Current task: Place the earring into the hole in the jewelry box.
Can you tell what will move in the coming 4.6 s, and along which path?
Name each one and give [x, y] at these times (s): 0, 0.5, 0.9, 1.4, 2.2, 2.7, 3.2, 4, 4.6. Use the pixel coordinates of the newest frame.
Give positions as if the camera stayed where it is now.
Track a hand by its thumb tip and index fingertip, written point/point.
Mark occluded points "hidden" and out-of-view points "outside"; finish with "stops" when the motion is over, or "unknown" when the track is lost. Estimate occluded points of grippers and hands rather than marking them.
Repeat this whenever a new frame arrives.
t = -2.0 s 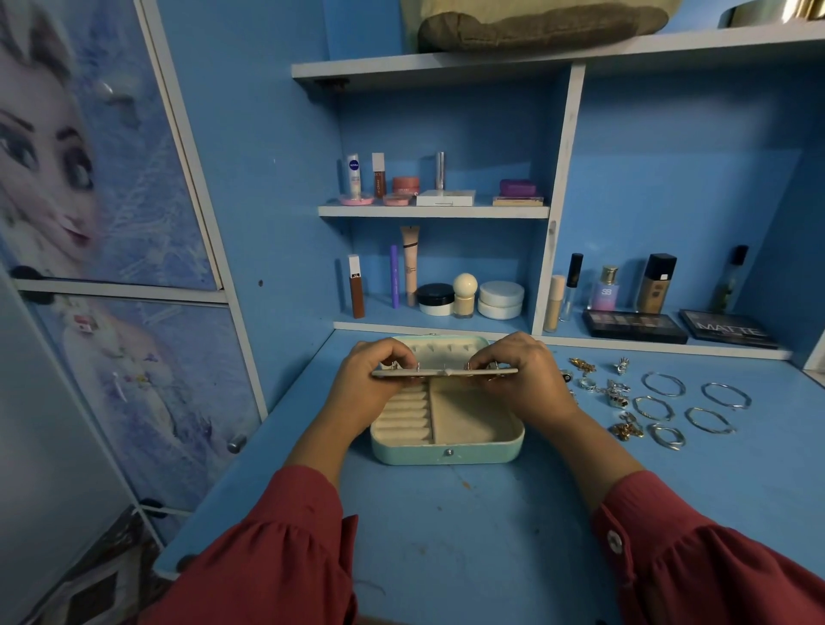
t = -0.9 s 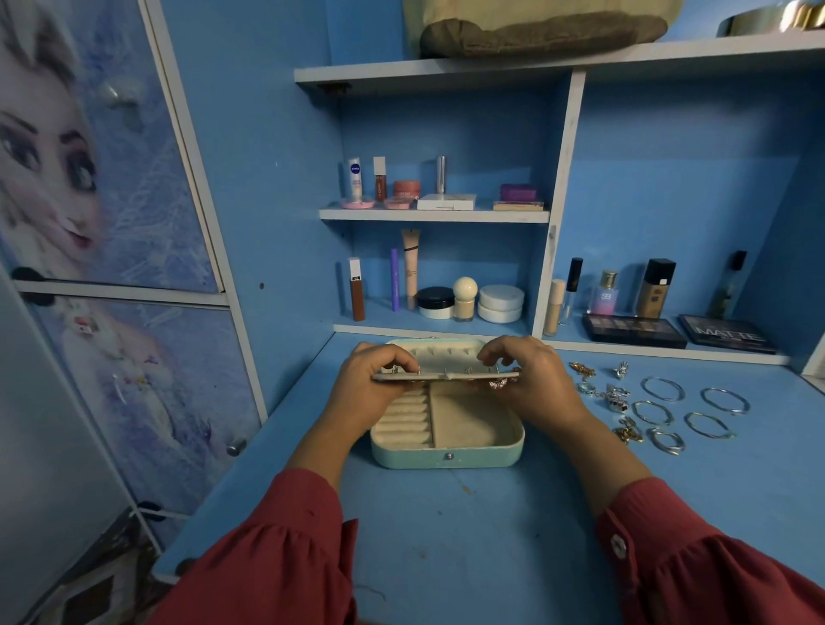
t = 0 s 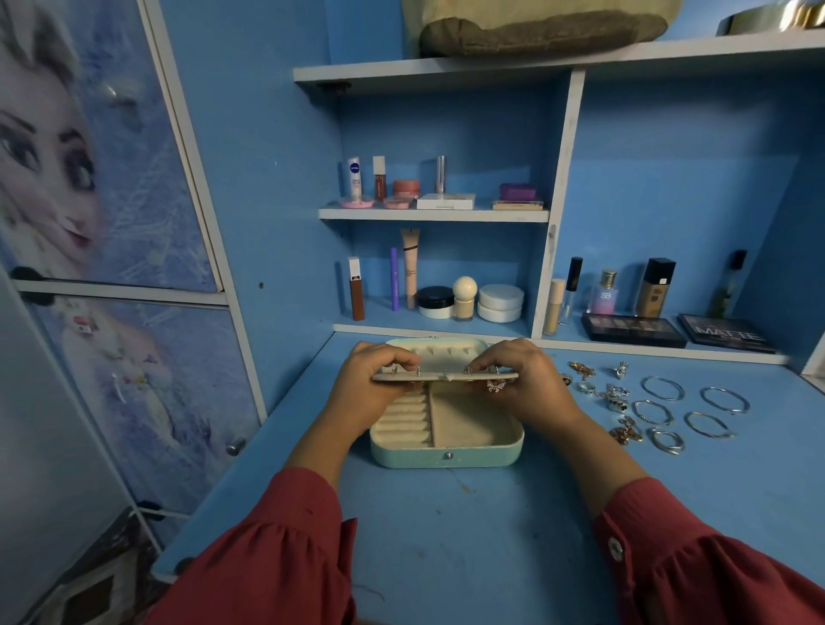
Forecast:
left hand: [418, 385]/[421, 359] [417, 385]/[421, 366] [411, 355]/[399, 338] [384, 350]/[390, 340] [385, 360]/[382, 350] [377, 365]/[384, 354] stops
right hand: [466, 386]/[467, 370] [471, 383]/[468, 369] [477, 362]/[482, 328] [501, 353]/[492, 345] [495, 362]/[486, 361] [494, 363]/[486, 359] [496, 366]/[486, 372] [492, 362]/[476, 351] [499, 360]/[490, 349]

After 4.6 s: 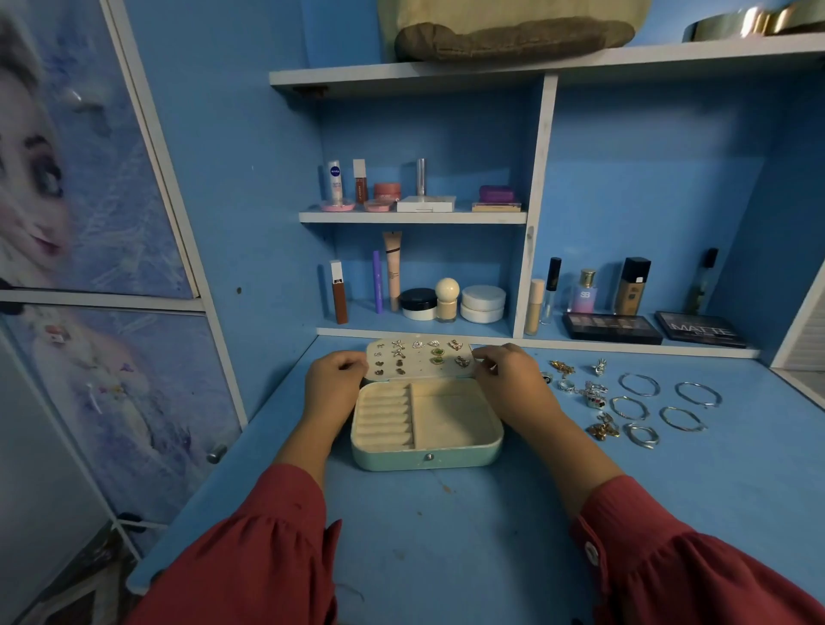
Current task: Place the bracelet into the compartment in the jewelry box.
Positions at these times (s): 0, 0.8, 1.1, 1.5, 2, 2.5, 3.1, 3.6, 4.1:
large silver hoop bracelet: [639, 384] [639, 384] [639, 384] [639, 384] [645, 387] [649, 391] [608, 356] [477, 365] [436, 399]
large silver hoop bracelet: [697, 393] [697, 393] [697, 393] [697, 393] [693, 394] [697, 392] [652, 364] [528, 355] [468, 380]
left hand: [359, 362]/[369, 357] [599, 334]/[609, 327] [636, 359]/[635, 355] [630, 371]/[619, 370] [629, 372]/[622, 371] [627, 371]/[623, 370] [580, 339]/[585, 339] [464, 346]/[475, 351] [432, 377]/[440, 376]
right hand: [481, 360]/[472, 350] [686, 341]/[666, 350] [721, 391]/[739, 395] [730, 397]/[725, 398] [728, 395]/[727, 390] [730, 394]/[727, 395] [672, 358]/[670, 369] [549, 347]/[543, 361] [490, 362]/[482, 367]

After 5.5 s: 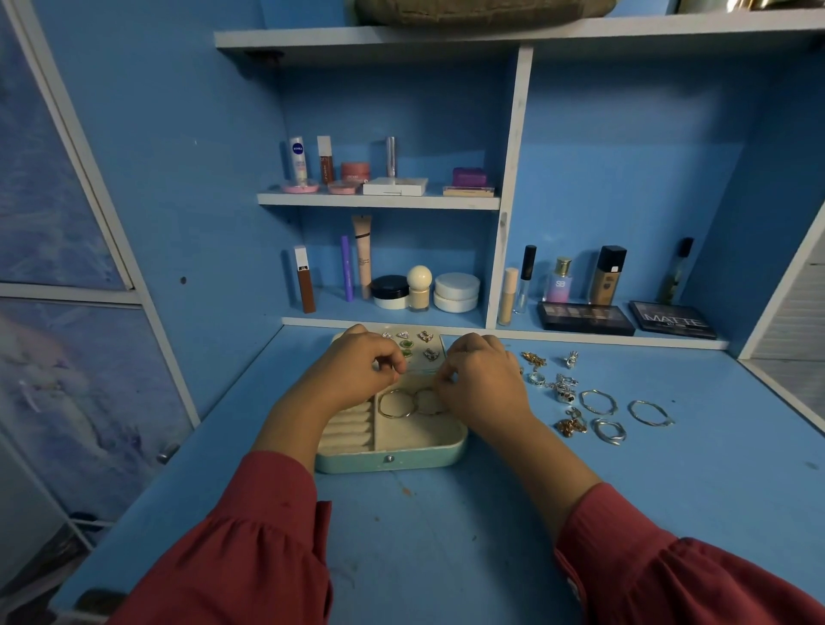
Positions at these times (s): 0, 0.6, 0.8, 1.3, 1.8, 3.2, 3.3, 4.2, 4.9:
medium silver hoop bracelet: [597, 402] [597, 402] [597, 402] [597, 402] [597, 402] [478, 358] [448, 357] [400, 402] [398, 418]
medium silver hoop bracelet: [650, 412] [650, 412] [650, 412] [650, 412] [649, 413] [522, 370] [506, 375] [434, 397] [434, 413]
left hand: [397, 374]/[410, 369] [439, 344]/[442, 350] [506, 334]/[511, 346] [573, 364]/[589, 378] [594, 377]/[580, 379] [454, 330]/[455, 342] [431, 335]/[439, 348] [404, 387]/[402, 390] [400, 391]/[400, 392]
right hand: [441, 369]/[438, 369] [506, 343]/[499, 350] [557, 340]/[556, 349] [640, 376]/[635, 384] [648, 407]/[652, 400] [540, 356]/[543, 373] [522, 358]/[523, 373] [441, 372]/[441, 372] [442, 385]/[440, 385]

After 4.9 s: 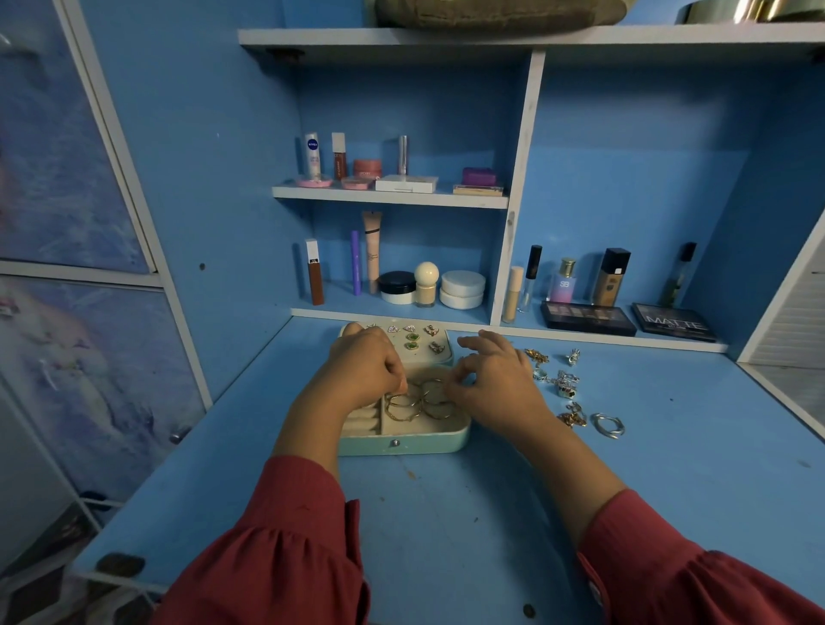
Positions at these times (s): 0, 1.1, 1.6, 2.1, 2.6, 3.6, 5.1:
small silver hoop: [607, 427] [607, 427] [607, 427] [607, 427] [614, 425] [467, 374] [403, 422]
small silver hoop: [610, 424] [610, 424] [610, 426] [620, 423] [627, 411] [554, 371] [434, 411]
left hand: [406, 380]/[406, 381] [509, 359]/[510, 365] [589, 395]/[594, 401] [602, 393]/[586, 396] [608, 406]/[591, 401] [465, 353]/[459, 368] [412, 414]/[406, 411]
right hand: [447, 376]/[445, 377] [585, 388]/[593, 393] [610, 426]/[617, 420] [616, 419]/[615, 412] [635, 401]/[631, 407] [562, 359]/[565, 369] [443, 407]/[434, 403]

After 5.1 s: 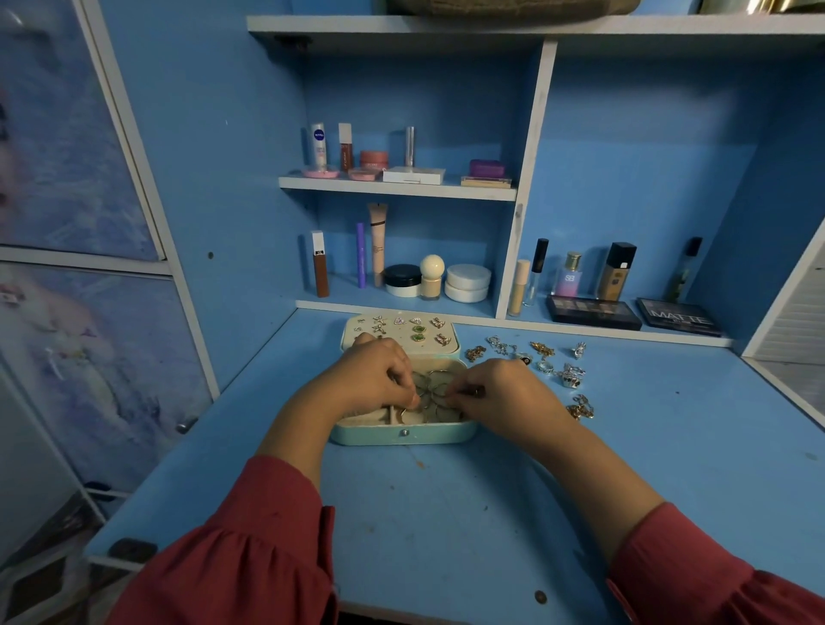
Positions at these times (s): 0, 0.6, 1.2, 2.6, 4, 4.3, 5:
left hand: [420, 404]/[415, 401] [420, 398]/[416, 397] [368, 337]/[378, 332] [342, 323]/[357, 334] [358, 296]/[361, 290] [358, 297]/[362, 289] [328, 345]/[340, 321]
right hand: [451, 398]/[442, 393] [453, 395]/[441, 385] [470, 381]/[465, 383] [470, 338]/[458, 339] [444, 325]/[457, 318] [444, 327]/[446, 322] [465, 340]/[467, 337]

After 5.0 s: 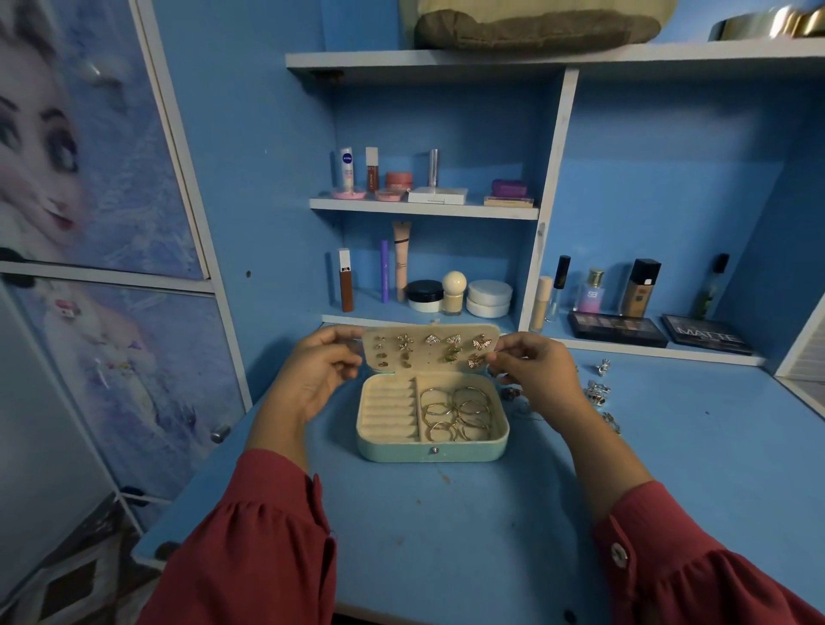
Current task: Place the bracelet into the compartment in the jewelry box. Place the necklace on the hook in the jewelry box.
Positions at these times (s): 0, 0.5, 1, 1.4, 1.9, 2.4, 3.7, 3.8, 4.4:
mint green jewelry box: [432, 399] [431, 401] [430, 399] [430, 398] [429, 414] [442, 441] [449, 445] stops
gold chain necklace: [499, 369] [499, 369] [499, 369] [499, 369] [499, 369] [499, 369] [484, 337] [463, 334] [426, 334]
left hand: [355, 359]/[367, 336] [367, 371]/[372, 359] [374, 378]/[374, 365] [373, 365]/[373, 362] [368, 364]/[362, 380] [370, 390]/[369, 393] [397, 323]/[402, 317] [409, 322]/[418, 312] [415, 324]/[416, 325]
right hand: [488, 357]/[491, 353] [496, 363]/[494, 369] [486, 383]/[493, 379] [484, 376]/[485, 374] [486, 395]/[487, 388] [508, 423]/[505, 412] [492, 316]/[486, 333] [473, 312]/[467, 324] [440, 317]/[435, 325]

